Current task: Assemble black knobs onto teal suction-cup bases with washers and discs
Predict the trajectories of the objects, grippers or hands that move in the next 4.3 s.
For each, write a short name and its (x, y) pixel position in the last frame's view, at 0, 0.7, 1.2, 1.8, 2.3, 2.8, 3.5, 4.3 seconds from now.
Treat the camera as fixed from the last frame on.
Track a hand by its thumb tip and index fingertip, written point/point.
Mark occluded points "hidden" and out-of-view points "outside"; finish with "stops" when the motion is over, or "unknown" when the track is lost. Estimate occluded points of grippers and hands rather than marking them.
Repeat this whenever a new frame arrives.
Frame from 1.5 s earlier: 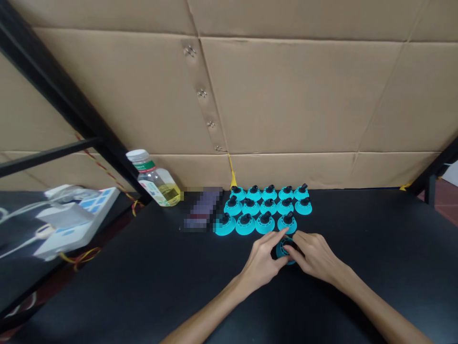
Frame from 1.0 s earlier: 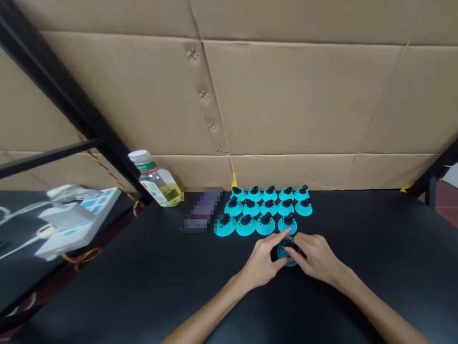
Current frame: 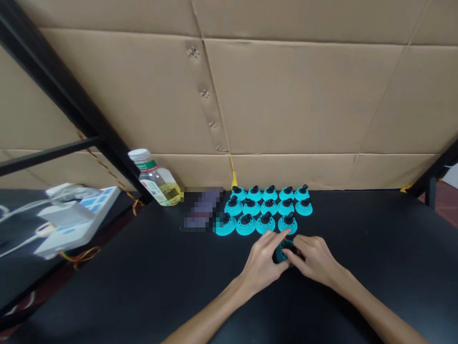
left hand: (284, 254)/(291, 230) (293, 261)/(294, 224) (287, 259)/(296, 230) (293, 257)/(295, 226) (292, 252)/(296, 225) (293, 253)/(295, 226) (295, 254)/(296, 227) (298, 257)/(300, 229)

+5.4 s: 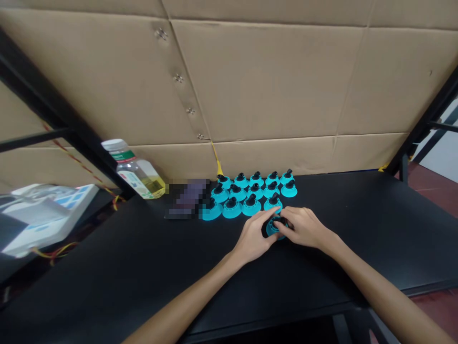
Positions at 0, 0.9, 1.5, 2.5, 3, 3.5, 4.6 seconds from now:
right hand: (278, 222)/(282, 224) (279, 225)/(279, 226) (276, 227)/(290, 229) stops

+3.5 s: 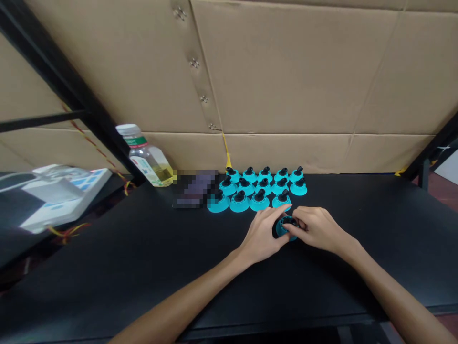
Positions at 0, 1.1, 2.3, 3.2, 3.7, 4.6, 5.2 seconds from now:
right hand: (287, 225)/(299, 229) (286, 225)/(299, 230) (288, 225)/(298, 229) (293, 223)/(296, 226) (294, 223)/(288, 222) stops

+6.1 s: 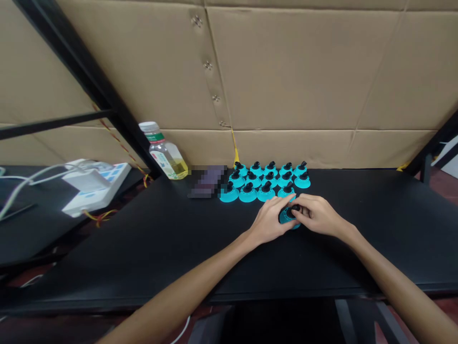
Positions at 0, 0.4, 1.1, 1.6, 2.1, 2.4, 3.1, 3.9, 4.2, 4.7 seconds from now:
right hand: (295, 212)/(291, 210) (297, 211)/(292, 211) (286, 208)/(286, 207) (286, 207)/(290, 208) (286, 207)/(290, 207) (288, 206)/(287, 203) (287, 207)/(288, 204) (290, 209)/(286, 203) (293, 212)/(284, 207) (288, 210)/(287, 208)

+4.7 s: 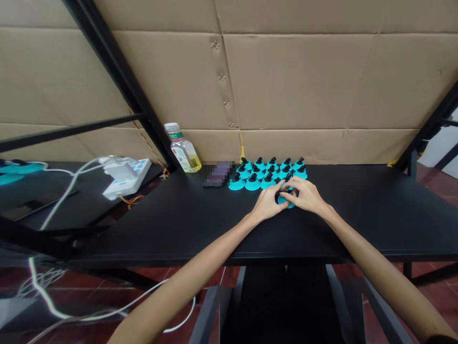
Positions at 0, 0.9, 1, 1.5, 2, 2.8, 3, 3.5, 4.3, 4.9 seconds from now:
black knob: (289, 191) (292, 189) (292, 189) (289, 191) (288, 192) (291, 190) (290, 191) (290, 190) (290, 190) (308, 179)
right hand: (284, 194)/(284, 192) (285, 190)/(288, 188) (285, 190)/(287, 188) (285, 193)/(283, 185) (291, 196)/(282, 192) (291, 193)/(286, 192) (291, 193)/(285, 191) (289, 191)/(286, 189) (290, 196)/(281, 187) (304, 181)/(303, 178)

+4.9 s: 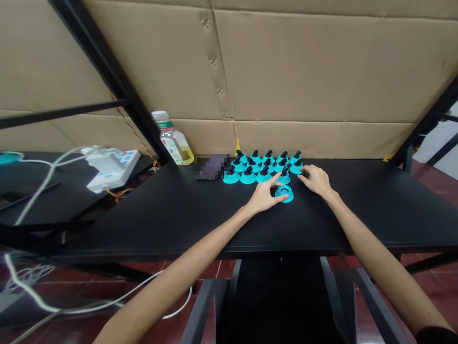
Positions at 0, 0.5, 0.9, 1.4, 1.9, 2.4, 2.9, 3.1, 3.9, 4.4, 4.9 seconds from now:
teal suction-cup base: (284, 194) (284, 194) (284, 194) (284, 192) (279, 188) (281, 189) (281, 191) (281, 190) (282, 186) stops
left hand: (288, 196)/(284, 172) (288, 196)/(284, 173) (288, 197)/(284, 173) (287, 194)/(282, 171) (280, 179)/(275, 170) (279, 176)/(278, 173) (287, 191)/(284, 181) (287, 191)/(284, 183) (283, 181)/(281, 177) (278, 180)/(277, 176) (278, 182)/(281, 172)
right hand: (300, 176)/(300, 172) (298, 175)/(299, 173) (305, 177)/(304, 175) (302, 174)/(306, 170) (290, 188)/(287, 187) (288, 186)/(285, 184) (289, 188)/(286, 188) (288, 188)/(284, 187) (288, 183)/(286, 183) (291, 178)/(289, 177) (289, 178)/(290, 179)

